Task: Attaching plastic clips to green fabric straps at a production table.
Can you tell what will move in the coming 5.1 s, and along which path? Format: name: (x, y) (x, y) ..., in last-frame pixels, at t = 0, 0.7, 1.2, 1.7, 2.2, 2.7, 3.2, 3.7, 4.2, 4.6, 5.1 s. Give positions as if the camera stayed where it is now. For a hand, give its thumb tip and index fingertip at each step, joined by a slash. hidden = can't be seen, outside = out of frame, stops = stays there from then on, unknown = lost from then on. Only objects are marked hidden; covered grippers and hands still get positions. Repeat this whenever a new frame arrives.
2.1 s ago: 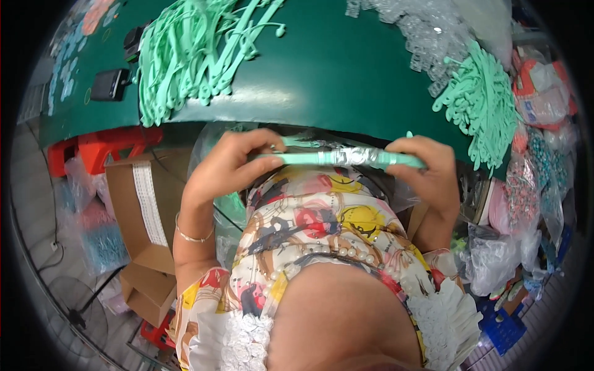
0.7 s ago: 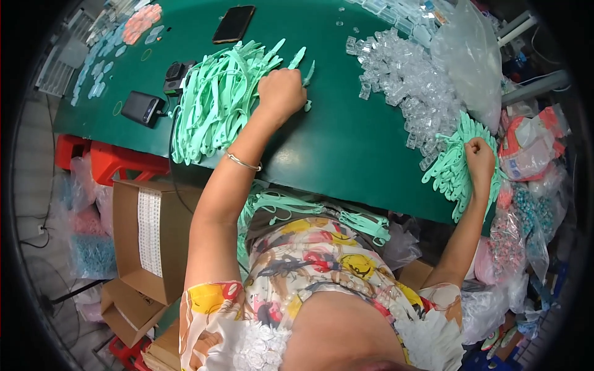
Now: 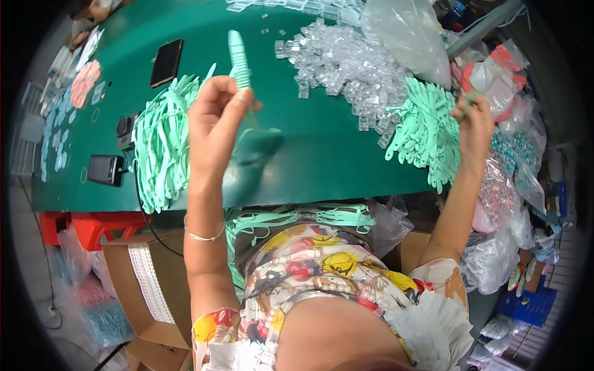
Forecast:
mint green strap: (248, 100) (378, 146) (374, 160) (320, 172) (316, 172) (316, 188) (305, 187) (308, 192) (307, 183) (300, 204) (297, 185)
mint green strap: (467, 104) (383, 142) (384, 164) (333, 188) (338, 185) (334, 175) (328, 182) (332, 187) (346, 171) (337, 189) (332, 174)
clear plastic buckle: hidden (304, 84) (306, 98) (302, 165) (299, 172) (309, 183) (290, 186) (296, 195) (290, 193) (285, 210) (285, 199)
left hand: (248, 89)/(245, 90) (315, 91)/(302, 89) (307, 107)/(303, 108) (291, 161)/(303, 173) (289, 171)/(300, 177) (306, 186)/(305, 179) (285, 178)/(292, 174) (292, 189)/(293, 195) (295, 194)/(296, 190) (311, 208)/(308, 207) (283, 175)/(302, 192)
right hand: (467, 100)/(465, 96) (389, 114)/(370, 124) (390, 134)/(358, 127) (319, 178)/(309, 157) (311, 177)/(307, 164) (335, 169)/(326, 183) (314, 179)/(302, 173) (309, 198)/(303, 185) (323, 173)/(318, 175) (311, 196)/(316, 204) (314, 174)/(311, 175)

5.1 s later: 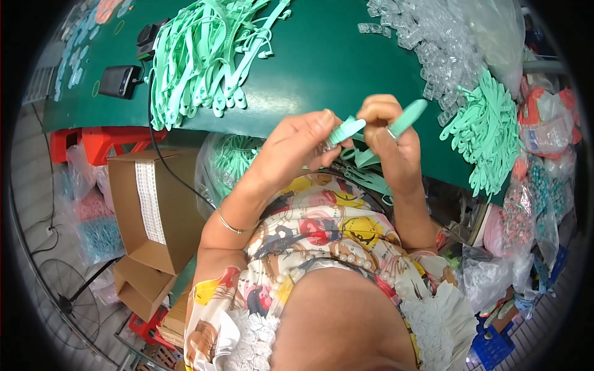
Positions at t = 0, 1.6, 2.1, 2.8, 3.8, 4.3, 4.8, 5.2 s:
mint green strap: (345, 133) (331, 158) (329, 159) (320, 164) (321, 169) (321, 171) (302, 172) (293, 157)
mint green strap: (391, 134) (361, 137) (360, 136) (352, 143) (347, 170) (359, 152) (391, 182) (371, 179)
clear plastic buckle: (327, 146) (350, 127) (337, 135) (334, 143) (333, 170) (335, 158) (358, 178) (333, 166)
left hand: (333, 116)/(347, 143) (342, 129)/(339, 148) (336, 137)/(345, 130) (335, 135)/(333, 139) (329, 166)/(332, 178) (330, 152)/(338, 162) (282, 184)/(287, 171) (271, 161)/(266, 149)
right hand: (371, 126)/(364, 127) (363, 124)/(354, 127) (377, 139)/(366, 137) (340, 151)/(344, 131) (358, 170)/(365, 180) (352, 169)/(352, 145) (388, 193)/(394, 179) (459, 148)/(460, 143)

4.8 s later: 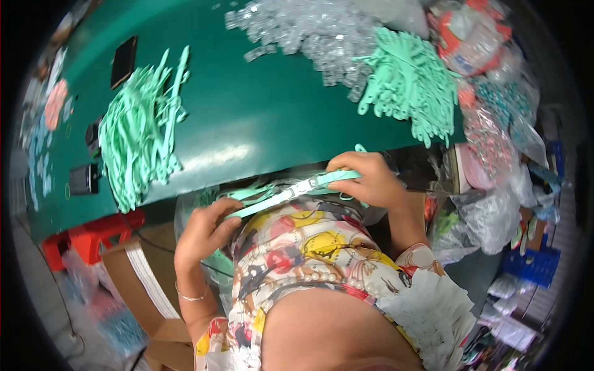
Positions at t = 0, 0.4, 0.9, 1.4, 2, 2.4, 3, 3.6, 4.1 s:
mint green strap: (260, 204) (254, 194) (254, 192) (239, 198) (239, 198) (239, 198) (239, 198) hidden hidden
mint green strap: (339, 177) (325, 183) (325, 183) (325, 183) (325, 183) (325, 183) (325, 183) hidden hidden
clear plastic buckle: (303, 187) (283, 187) (283, 187) (283, 187) (283, 187) (283, 187) (283, 187) hidden hidden
mint green strap: hidden hidden (422, 28) (377, 69) (223, 83) (275, 66) (347, 81) (349, 122) (311, 129)
mint green strap: hidden (179, 90) (179, 90) (182, 80) (204, 75) (264, 69) (327, 75) (343, 115) (302, 112)
clear plastic buckle: hidden hidden hidden hidden hidden hidden hidden (261, 42) (251, 118)
mint green strap: hidden hidden hidden hidden (169, 89) (184, 95) (183, 81) (186, 96) (186, 96)
left hand: (238, 220)/(238, 207) (230, 205)/(223, 196) (229, 200)/(224, 189) (181, 77)/(179, 78) (200, 80)/(199, 79) (206, 102)/(204, 104) (199, 96)/(195, 90) (269, 57)/(262, 48) (245, 117)/(255, 124)
right hand: (333, 188)/(333, 173) (382, 114)/(382, 108) (425, 38)/(421, 36) (385, 52)/(368, 38) (210, 56)/(203, 61) (320, 4)/(296, 8) (380, 22)/(357, 11) (361, 59)/(341, 48) (295, 105)/(281, 91)

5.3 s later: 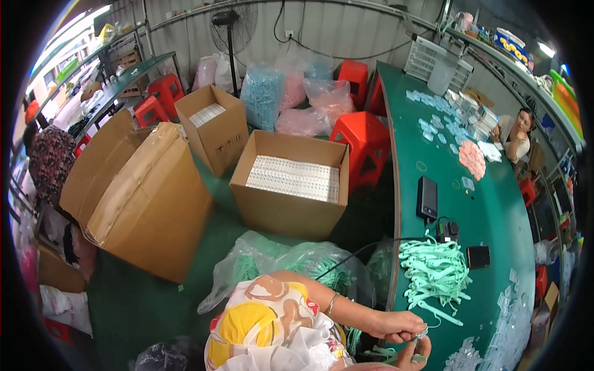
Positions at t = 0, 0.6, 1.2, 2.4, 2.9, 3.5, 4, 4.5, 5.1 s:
mint green strap: (419, 359) outside (395, 370) outside (400, 369) outside (394, 367) outside outside
mint green strap: (418, 345) (412, 358) (403, 358) (402, 357) (400, 353) (403, 354) (401, 352) (390, 355) (400, 359)
clear plastic buckle: (420, 337) (417, 345) (403, 356) (402, 352) (397, 348) (401, 348) (400, 348) (398, 351) (395, 355)
left hand: (426, 324)/(414, 332) (423, 334)/(413, 345) (404, 353)/(396, 354) (408, 349)/(401, 350) (402, 345)/(395, 351) (405, 345)/(397, 351) (403, 349)/(398, 352) (389, 358)/(386, 357) (403, 352)/(392, 355)
right hand: (413, 341)/(420, 334) (403, 355)/(415, 351) (402, 360)/(405, 361) (398, 356)/(405, 353) (398, 354)/(404, 350) (401, 359)/(412, 354) (395, 353)/(404, 350) (394, 362)/(384, 367) (394, 358)/(404, 356)

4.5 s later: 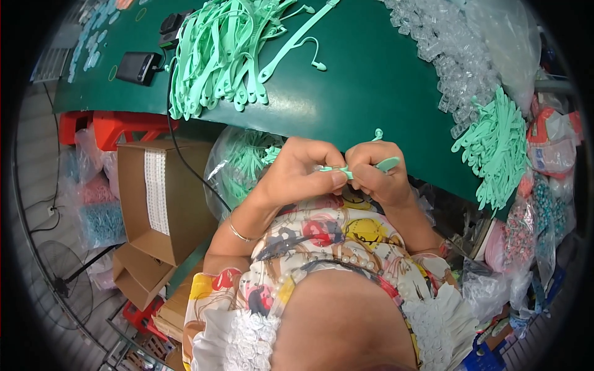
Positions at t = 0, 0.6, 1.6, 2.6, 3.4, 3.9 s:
mint green strap: (382, 166) (386, 159) (352, 146) (361, 145) (349, 148) (348, 149)
mint green strap: (338, 171) (355, 151) (342, 172) (337, 175) (333, 171) (323, 171)
clear plastic buckle: (336, 153) (342, 159) (339, 132) (343, 139) (336, 150) (335, 149)
left hand: (342, 176)/(341, 176) (339, 148)/(343, 160) (350, 154)/(346, 138) (332, 130)/(335, 159) (332, 146)/(340, 141) (331, 144)/(329, 151)
right hand: (355, 167)/(360, 182) (348, 162)/(353, 141) (346, 143)/(348, 127) (354, 142)/(356, 133) (353, 152)/(349, 142) (338, 158)/(342, 140)

